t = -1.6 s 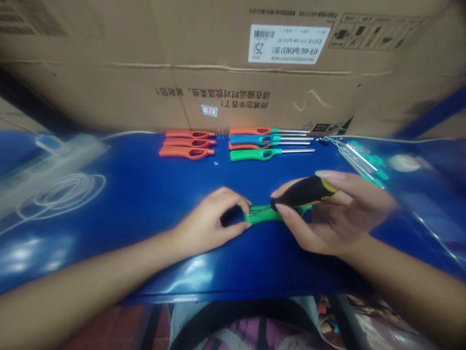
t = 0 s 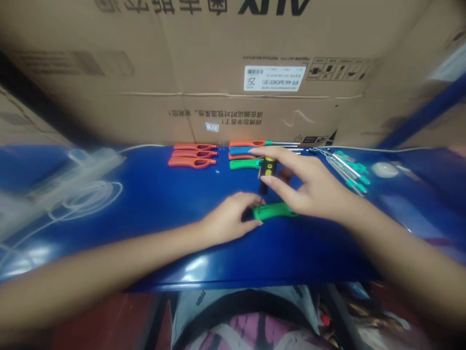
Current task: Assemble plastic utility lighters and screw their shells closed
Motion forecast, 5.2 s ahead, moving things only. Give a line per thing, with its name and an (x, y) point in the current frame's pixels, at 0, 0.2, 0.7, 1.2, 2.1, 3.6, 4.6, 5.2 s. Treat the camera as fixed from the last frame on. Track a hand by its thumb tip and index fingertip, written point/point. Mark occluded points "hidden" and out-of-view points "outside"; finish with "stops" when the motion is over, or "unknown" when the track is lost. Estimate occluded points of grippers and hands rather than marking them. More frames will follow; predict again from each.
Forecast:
black and yellow screwdriver: (266, 178) (281, 178) (279, 177) (284, 178) (284, 180) (277, 182) stops
left hand: (261, 223)/(264, 209) (266, 221)/(274, 207) (271, 220)/(267, 207) (270, 220)/(261, 209) (272, 223)/(259, 213) stops
right hand: (263, 183)/(252, 155) (272, 177)/(265, 154) (280, 178)/(270, 157) (286, 174)/(272, 157) (278, 184)/(269, 162) (276, 188)/(268, 168) (287, 175)/(270, 159) (281, 179)/(269, 169)

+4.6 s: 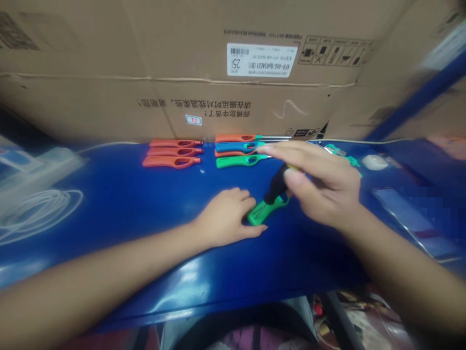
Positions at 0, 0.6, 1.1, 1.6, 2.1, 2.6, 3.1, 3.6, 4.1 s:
green utility lighter: (268, 207) (268, 207) (262, 211) (266, 209) (260, 212) (261, 211) (266, 210) (264, 211) (260, 213)
black and yellow screwdriver: (277, 185) (274, 187) (280, 191) (272, 188) (278, 195) (278, 198) (273, 192) (271, 196) (280, 194)
right hand: (282, 178)/(261, 157) (275, 183)/(260, 170) (275, 192)/(258, 172) (285, 188)/(255, 172) (272, 199)/(260, 182) (279, 192)/(262, 182) (283, 190)/(251, 173) (278, 195)/(254, 182) (271, 199)/(257, 183)

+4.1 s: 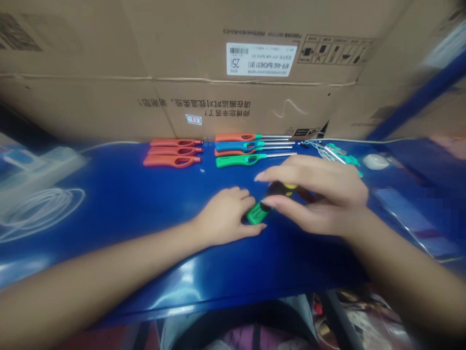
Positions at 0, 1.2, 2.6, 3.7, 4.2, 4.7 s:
green utility lighter: (259, 212) (256, 215) (257, 213) (270, 196) (253, 174) (247, 156)
black and yellow screwdriver: (277, 193) (268, 205) (310, 192) (333, 127) (324, 160) (321, 159)
left hand: (265, 226)/(250, 214) (263, 225)/(258, 210) (263, 224)/(251, 214) (249, 211)/(247, 197) (232, 174)/(232, 166) (232, 158)/(230, 152)
right hand: (268, 197)/(254, 182) (268, 205)/(249, 200) (271, 202)/(257, 185) (318, 134)/(316, 133) (329, 175)/(313, 169) (323, 175)/(311, 167)

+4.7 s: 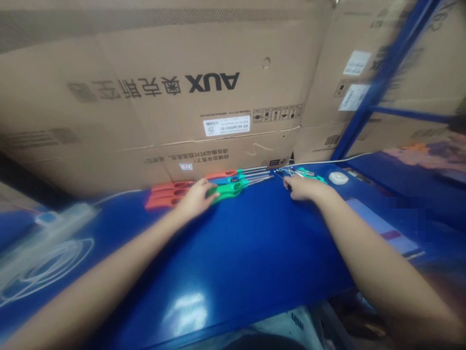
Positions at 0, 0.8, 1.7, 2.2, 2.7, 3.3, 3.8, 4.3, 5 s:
red lighter shell half: (163, 201) (163, 201) (163, 201) (163, 201) (163, 201) (170, 203) (159, 219) (199, 242) (224, 224)
red lighter shell half: (163, 203) (163, 203) (163, 203) (163, 203) (163, 203) (170, 205) (160, 223) (202, 246) (227, 228)
left hand: (219, 193)/(218, 188) (219, 197)/(218, 188) (219, 191)/(218, 188) (217, 194)/(218, 187) (218, 197)/(217, 184) (173, 209)/(173, 206) (168, 228)/(167, 227) (226, 248)/(224, 245) (224, 235)/(225, 223)

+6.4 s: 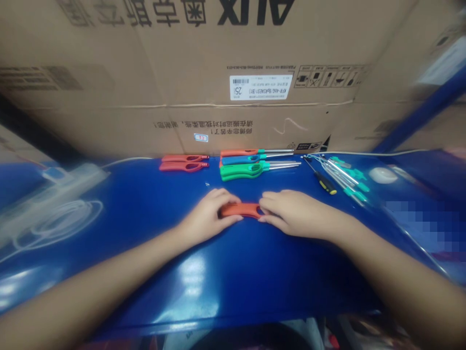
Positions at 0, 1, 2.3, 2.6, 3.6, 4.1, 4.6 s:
red lighter shell half: (244, 208) (248, 200) (243, 201) (234, 198) (231, 203) stops
red lighter shell half: (244, 212) (235, 221) stops
metal nozzle tube with wires: hidden hidden (326, 158) (291, 175) (267, 197) (260, 207) (264, 207)
left hand: (241, 218)/(241, 206) (230, 210)/(241, 197) (217, 215)/(234, 212) (205, 212)/(221, 211) (215, 216)/(223, 207) (229, 226)/(235, 209) (230, 228)/(237, 209)
right hand: (261, 218)/(268, 219) (266, 215)/(274, 220) (319, 161)/(319, 159) (284, 181)/(284, 180) (269, 201)/(265, 199) (273, 212)/(255, 209) (267, 211)/(258, 205)

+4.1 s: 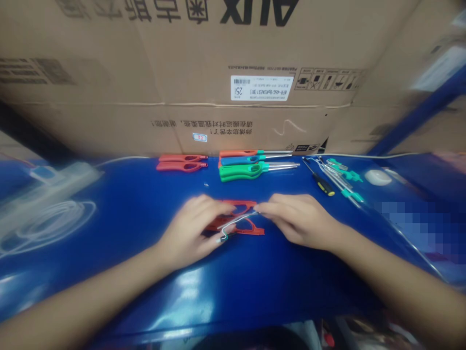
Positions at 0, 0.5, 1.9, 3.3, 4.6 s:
metal nozzle tube with wires: (261, 209) (265, 209) (261, 220) (259, 219) (269, 235)
left hand: (229, 228)/(235, 211) (231, 230)/(238, 211) (229, 244)/(239, 239) (227, 238)/(238, 231) (226, 225)/(231, 222)
right hand: (274, 214)/(257, 211) (268, 213)/(259, 207) (264, 224)/(264, 229) (270, 224)/(254, 224) (272, 238)/(268, 239)

